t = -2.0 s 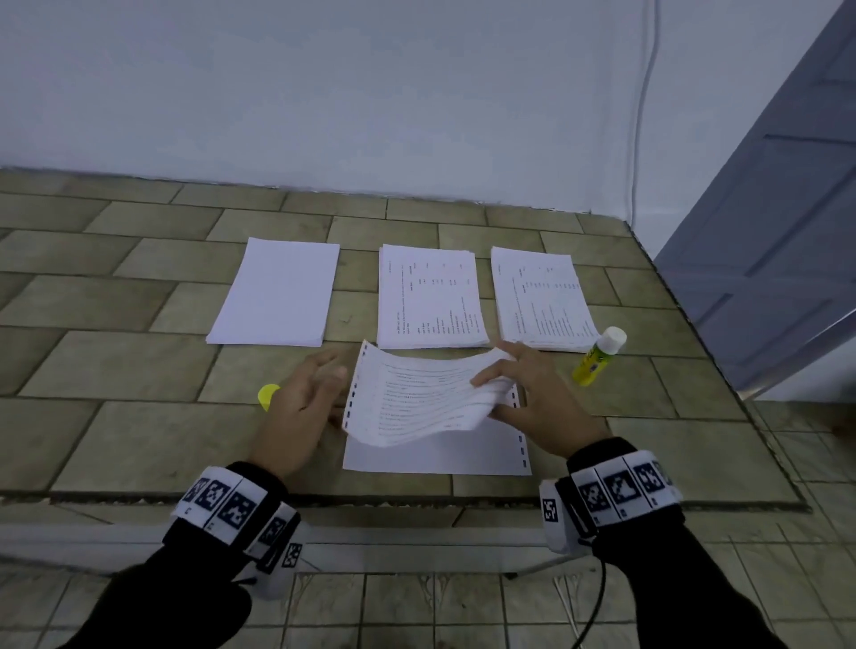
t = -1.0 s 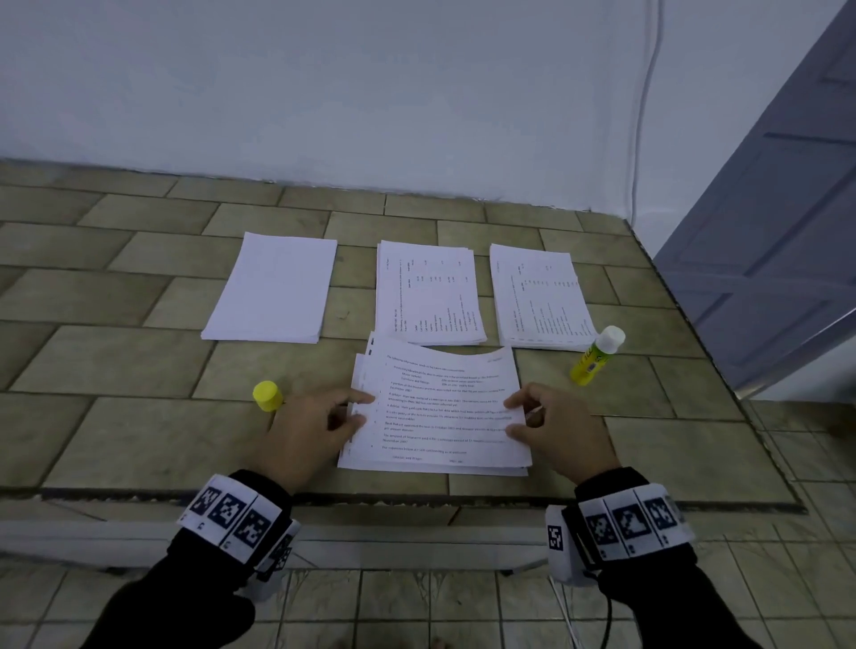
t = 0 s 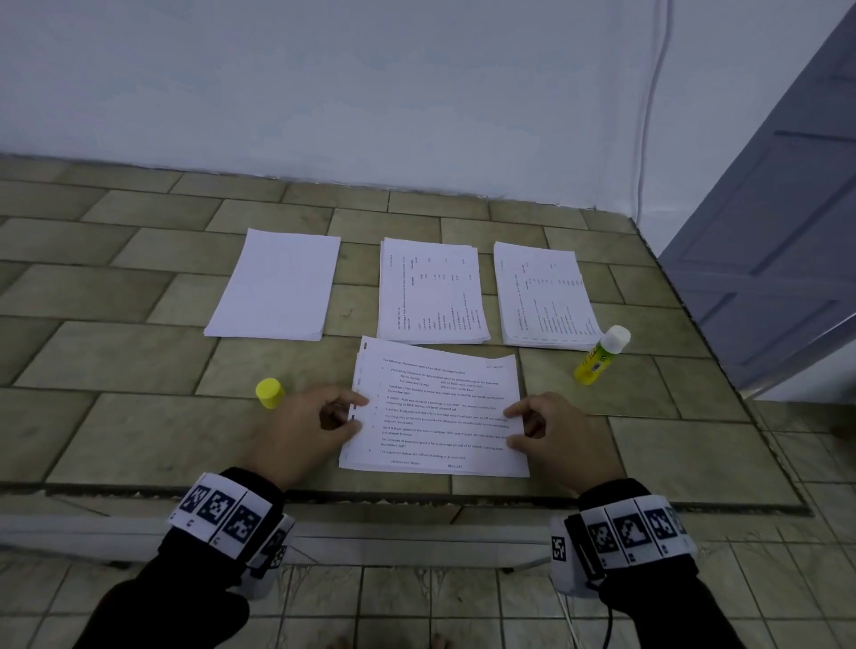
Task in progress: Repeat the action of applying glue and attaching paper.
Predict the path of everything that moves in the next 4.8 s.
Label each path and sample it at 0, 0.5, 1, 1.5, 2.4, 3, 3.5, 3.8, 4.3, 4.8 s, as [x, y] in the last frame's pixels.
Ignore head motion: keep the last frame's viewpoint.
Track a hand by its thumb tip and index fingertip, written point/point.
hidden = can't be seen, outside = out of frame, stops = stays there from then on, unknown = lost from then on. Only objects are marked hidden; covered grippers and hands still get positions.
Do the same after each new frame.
sheet printed with lines of text: [436, 409] [436, 412] [436, 415] [439, 413] [436, 414] [440, 421] [439, 423] [441, 425] [444, 429] [459, 295]
left hand: [359, 424]/[367, 402] [357, 429]/[364, 407] [384, 401]/[373, 368] [382, 406]/[367, 384] [381, 405]/[368, 380] [382, 416]/[370, 383] [383, 415]/[371, 380] [385, 415]/[372, 379] [397, 421]/[374, 369] [394, 414]/[355, 356]
right hand: [508, 436]/[504, 414] [508, 435]/[502, 414] [506, 429]/[499, 404] [389, 410]/[404, 366] [411, 418]/[425, 383] [393, 416]/[404, 373] [485, 407]/[501, 368] [475, 401]/[473, 365] [503, 372]/[507, 368] [533, 280]/[532, 276]

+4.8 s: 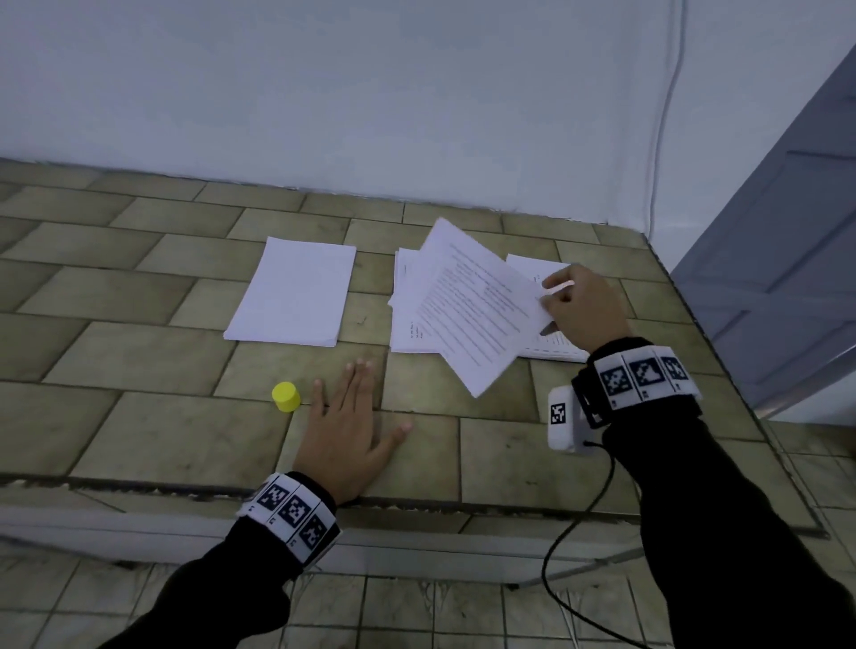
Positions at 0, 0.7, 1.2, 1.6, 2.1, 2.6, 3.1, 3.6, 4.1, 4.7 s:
yellow glue stick: [613, 369] [613, 369] [613, 369] [613, 369] [595, 369] [592, 368] [589, 367] [570, 373] [506, 377] [445, 368]
sheet printed with lines of text: [473, 305] [442, 303] stops
blank perforated sheet: [293, 292] [293, 292] [293, 292] [293, 292] [293, 292] [301, 292] [426, 266] [461, 433] [462, 440] [464, 441]
left hand: [406, 421]/[369, 362] [403, 417]/[374, 367] [400, 414]/[375, 366] [374, 349]/[368, 319] [323, 316]/[284, 299] [309, 304]/[283, 297] [390, 315]/[378, 280] [406, 483]/[431, 429] [407, 457]/[384, 391] [412, 453]/[392, 391]
right hand: [545, 293]/[545, 289] [473, 334]/[491, 318] [475, 321]/[489, 305] [583, 323]/[633, 292] [586, 370]/[608, 355] [582, 371]/[599, 355] [580, 369]/[598, 354] [565, 379]/[576, 354] [499, 388]/[502, 362] [433, 381]/[447, 363]

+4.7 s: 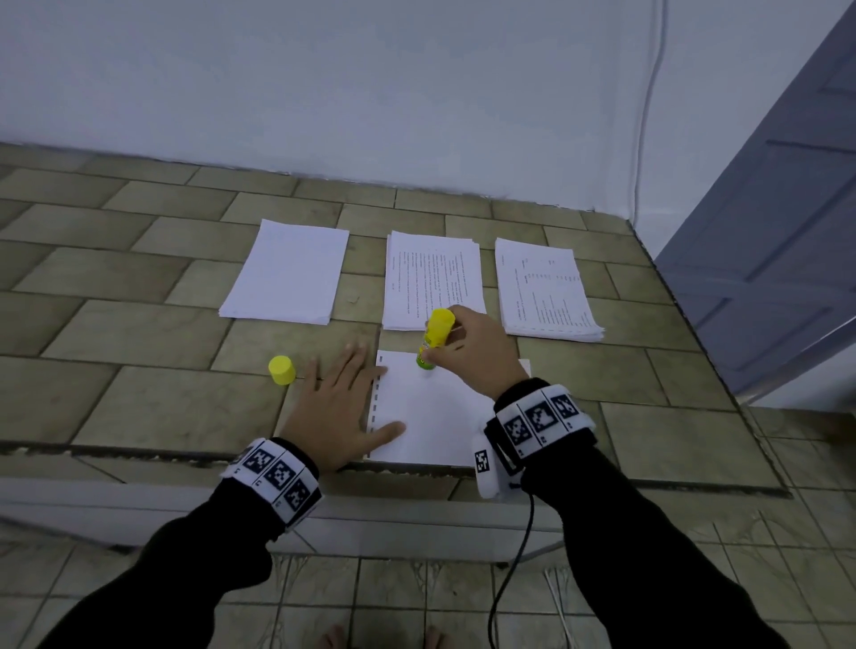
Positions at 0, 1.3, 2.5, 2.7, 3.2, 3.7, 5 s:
yellow glue stick: [435, 340] [507, 342] [534, 371] [471, 383] [416, 414] [530, 416] [412, 337]
left hand: [403, 420]/[384, 366] [400, 421]/[382, 360] [397, 415]/[382, 360] [381, 401]/[382, 361] stops
right hand: [423, 353]/[437, 337] [493, 351]/[505, 341] [524, 378]/[532, 377] [461, 394]/[469, 386] [402, 427]/[408, 413] [519, 428]/[522, 418] [409, 353]/[418, 341]

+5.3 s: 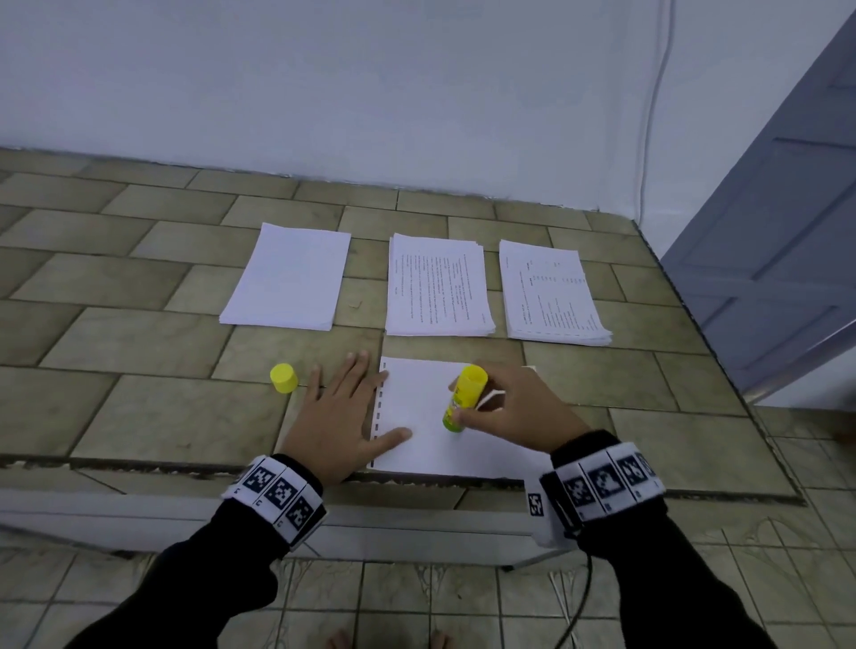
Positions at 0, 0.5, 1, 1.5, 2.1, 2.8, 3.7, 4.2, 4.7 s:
yellow glue stick: [464, 399] [468, 391] [494, 363] [537, 422] [523, 344] [591, 355] [606, 345] stops
sheet printed with a table: [551, 292] [551, 292] [551, 292] [551, 292] [551, 292] [551, 292] [551, 292] [542, 287] [470, 292]
left hand: [407, 426]/[386, 367] [403, 429]/[381, 364] [403, 427]/[381, 364] [402, 424]/[381, 364] [403, 425]/[381, 363] [400, 424]/[379, 364] [388, 414]/[371, 359] [386, 413]/[369, 356] [374, 380]/[364, 347]
right hand: [452, 412]/[459, 400] [459, 406]/[461, 392] [481, 378]/[488, 372] [523, 441]/[517, 417] [513, 359]/[514, 343] [582, 363]/[598, 344] [522, 321]/[524, 314] [524, 323]/[538, 321] [498, 329]/[501, 304]

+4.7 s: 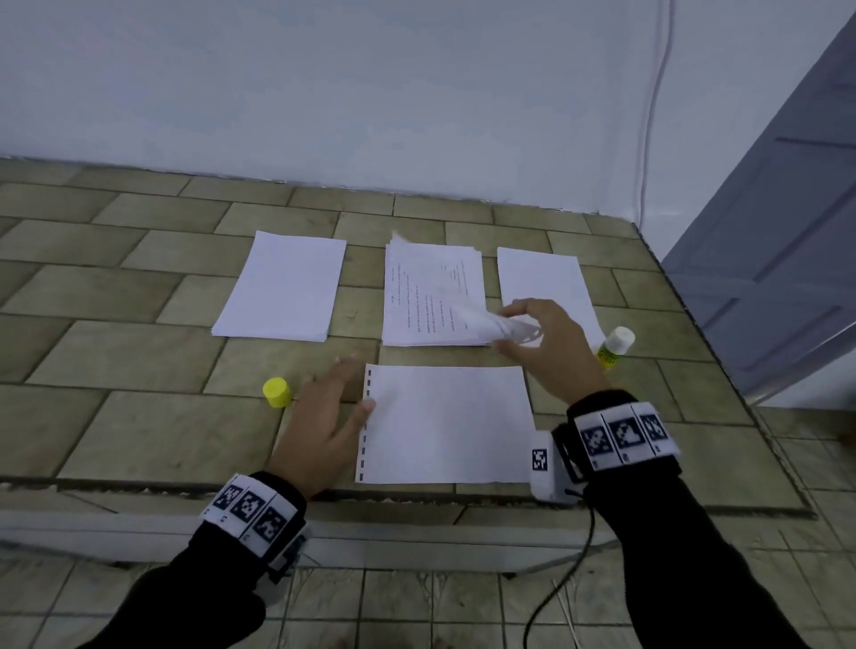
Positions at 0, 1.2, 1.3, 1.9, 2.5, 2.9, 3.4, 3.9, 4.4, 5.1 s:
sheet printed with a table: [468, 302] [448, 417] [445, 418] [445, 418] [446, 420] stops
left hand: [370, 395]/[360, 359] [376, 417]/[385, 390] [373, 418]/[380, 389] [372, 424]/[379, 393] [372, 429]/[379, 399] [379, 422]/[377, 386] [395, 414]/[383, 385] stops
right hand: [497, 340]/[499, 314] [519, 425]/[510, 400] [517, 432]/[507, 403] [523, 447]/[511, 409] [524, 445]/[512, 409] [522, 442]/[511, 407] [434, 416]/[443, 383] [503, 403]/[525, 371] [401, 424]/[416, 408] [409, 418]/[426, 396]

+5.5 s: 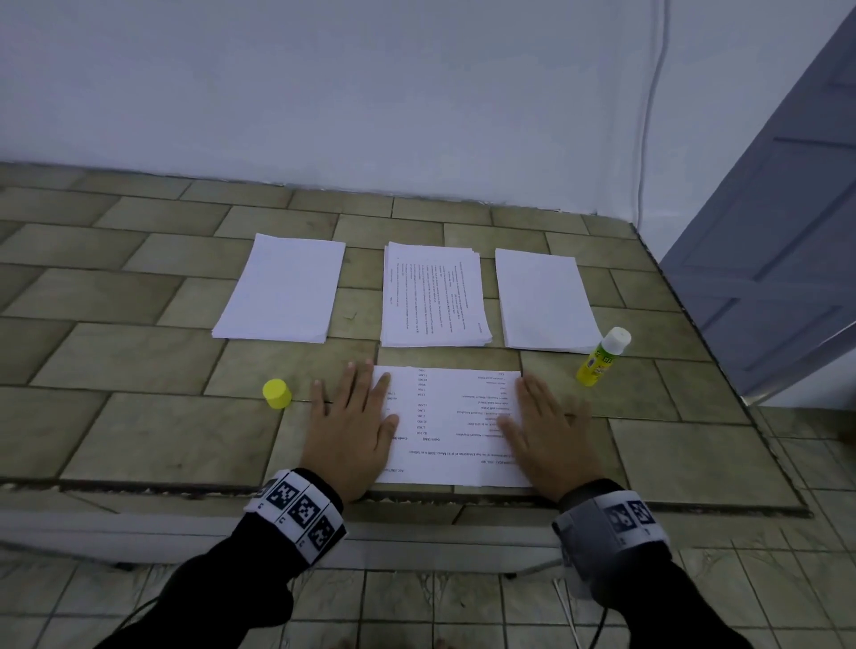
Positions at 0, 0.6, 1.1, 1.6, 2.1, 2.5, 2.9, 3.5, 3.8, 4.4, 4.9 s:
yellow glue stick: [603, 357] [603, 357] [603, 357] [603, 357] [603, 357] [603, 357] [603, 357] [588, 354] [588, 354] [566, 365] [490, 361]
sheet printed with a table: [445, 426] [452, 426] [455, 316] [439, 298] stops
blank perforated sheet: [282, 288] [282, 288] [282, 288] [282, 288] [282, 288] [282, 288] [282, 288] [291, 286] [292, 213] [447, 420] [447, 422]
left hand: [392, 415]/[382, 387] [402, 413]/[377, 370] [407, 413]/[378, 365] [404, 412]/[383, 375] [403, 413]/[384, 374] [385, 385]/[391, 369] [299, 286]/[269, 271] [308, 294]/[282, 282] [287, 229]/[267, 226] [408, 483]/[433, 430] [405, 445]/[380, 386]
right hand: [500, 411]/[520, 375] [505, 380]/[504, 371] [539, 285]/[534, 289] [481, 324]/[481, 318] [472, 326]/[480, 317] [530, 290]/[539, 270] [573, 344]/[619, 335] [581, 356]/[595, 345] [579, 362]/[595, 344] [561, 373]/[571, 348] [487, 371]/[490, 349]

